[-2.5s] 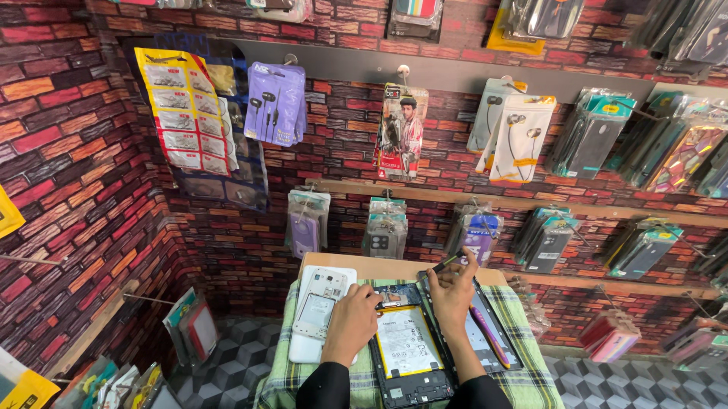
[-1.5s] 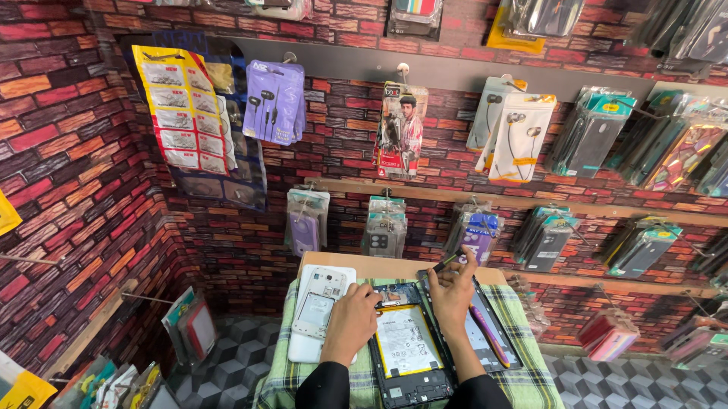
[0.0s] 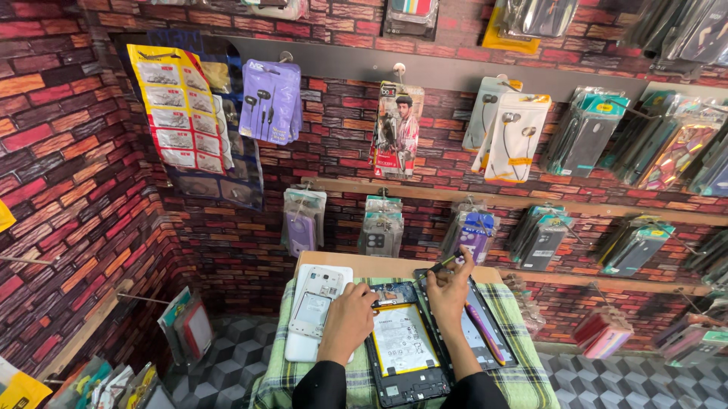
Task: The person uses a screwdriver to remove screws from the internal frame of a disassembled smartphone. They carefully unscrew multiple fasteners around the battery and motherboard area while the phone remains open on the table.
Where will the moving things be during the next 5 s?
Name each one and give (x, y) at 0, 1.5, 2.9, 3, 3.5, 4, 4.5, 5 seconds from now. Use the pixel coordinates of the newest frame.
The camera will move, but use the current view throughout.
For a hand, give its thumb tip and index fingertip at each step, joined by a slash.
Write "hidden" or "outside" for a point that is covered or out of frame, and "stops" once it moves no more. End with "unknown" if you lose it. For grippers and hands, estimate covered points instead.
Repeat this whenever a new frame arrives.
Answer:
small black and green screwdriver: (442, 262) (439, 265) (402, 275) stops
right hand: (430, 273)/(463, 247) (427, 273)/(460, 247) (400, 288)/(422, 249) stops

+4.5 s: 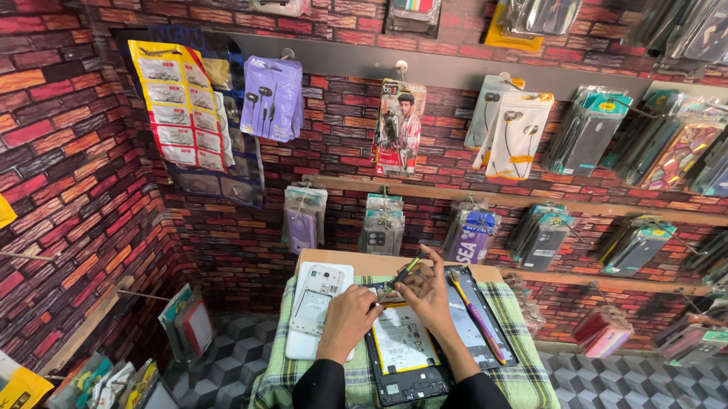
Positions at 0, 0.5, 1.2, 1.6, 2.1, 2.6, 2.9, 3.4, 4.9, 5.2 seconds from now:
small black and green screwdriver: (403, 274) (401, 274) (402, 273) (403, 273) (416, 266) (427, 265) (427, 265) (428, 263) (436, 263) (435, 263)
left hand: (381, 307)/(373, 305) (382, 308)/(373, 305) (381, 309)/(374, 306) (381, 308)/(374, 305) (385, 312)/(378, 285) (384, 311)/(376, 302) stops
right hand: (398, 287)/(421, 246) (395, 287)/(418, 246) (398, 287)/(421, 247) (396, 288)/(419, 247) (409, 277)/(437, 244) (421, 272)/(445, 243) (421, 272)/(444, 242) (422, 272)/(442, 242) (425, 267)/(456, 241) (424, 267)/(453, 241)

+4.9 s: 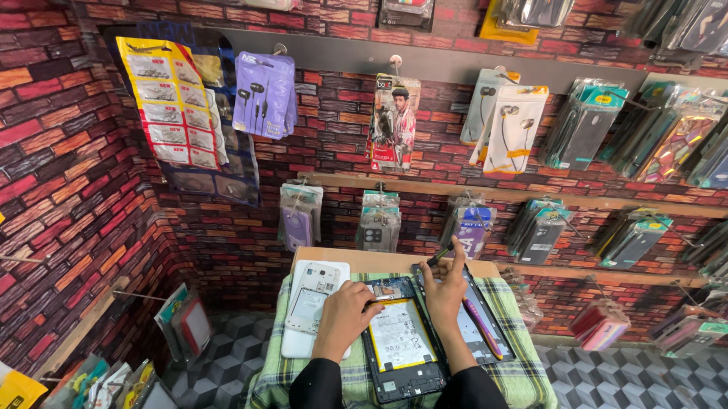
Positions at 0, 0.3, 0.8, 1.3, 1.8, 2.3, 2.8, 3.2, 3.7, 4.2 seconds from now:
left hand: (382, 307)/(373, 303) (382, 305)/(373, 303) (379, 300)/(373, 299) (378, 297)/(375, 296) (377, 297)/(376, 296) (378, 297)/(376, 297) (377, 298)/(376, 297) (378, 297)/(375, 297) (371, 295)/(370, 293) (352, 301)/(353, 290)
right hand: (423, 264)/(453, 237) (421, 264)/(450, 237) (418, 267)/(443, 237) (417, 267)/(441, 236) (418, 268)/(441, 236) (422, 266)/(433, 236) (420, 265)/(433, 241) stops

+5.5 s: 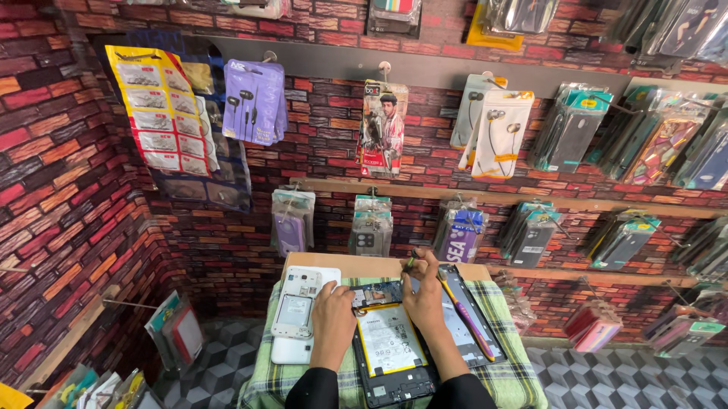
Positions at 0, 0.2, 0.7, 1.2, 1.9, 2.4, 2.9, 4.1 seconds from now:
small black and green screwdriver: (409, 265) (418, 263) (468, 277) (449, 279) (453, 278) (412, 266) (381, 268) (375, 271)
left hand: (345, 307)/(350, 293) (348, 302)/(351, 293) (353, 302)/(355, 301) (355, 302)/(354, 303) (356, 300)/(353, 292) (355, 301)/(354, 286) (349, 305)/(346, 259) (349, 305)/(327, 254)
right hand: (404, 274)/(419, 251) (412, 270)/(430, 250) (456, 282)/(495, 265) (438, 288)/(465, 264) (442, 287)/(472, 264) (401, 273)/(430, 246) (374, 271)/(404, 248) (367, 276)/(394, 253)

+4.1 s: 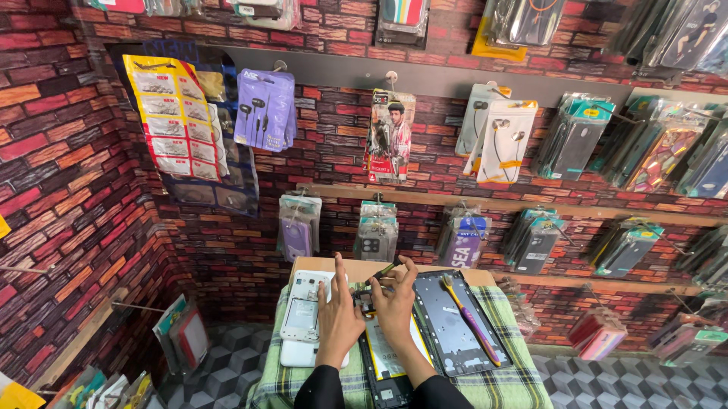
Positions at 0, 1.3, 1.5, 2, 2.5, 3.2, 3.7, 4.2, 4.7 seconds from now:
small black and green screwdriver: (381, 274) (371, 273) stops
right hand: (373, 279)/(400, 257) (363, 282)/(382, 256) (360, 282)/(378, 255) (363, 279)/(379, 250) (361, 277)/(374, 247) (366, 278)/(384, 251) (364, 279)/(380, 251) stops

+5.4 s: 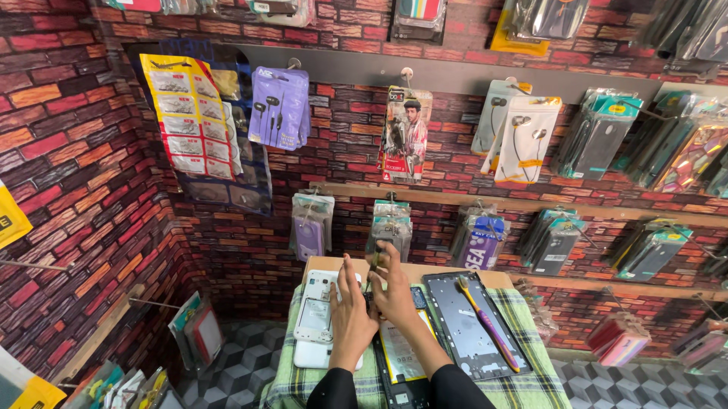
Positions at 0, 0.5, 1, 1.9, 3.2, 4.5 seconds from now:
small black and green screwdriver: (374, 264) (372, 268) (375, 268) (375, 274) (399, 265) (478, 306)
left hand: (376, 302)/(344, 259) (373, 305)/(342, 259) (368, 313)/(344, 258) (348, 302)/(318, 260) (365, 314)/(354, 258) (352, 308)/(342, 256)
right hand: (370, 274)/(379, 243) (368, 275)/(378, 251) (368, 275)/(378, 252) (377, 275)/(390, 254) (395, 266)/(419, 242) (470, 320)/(490, 283)

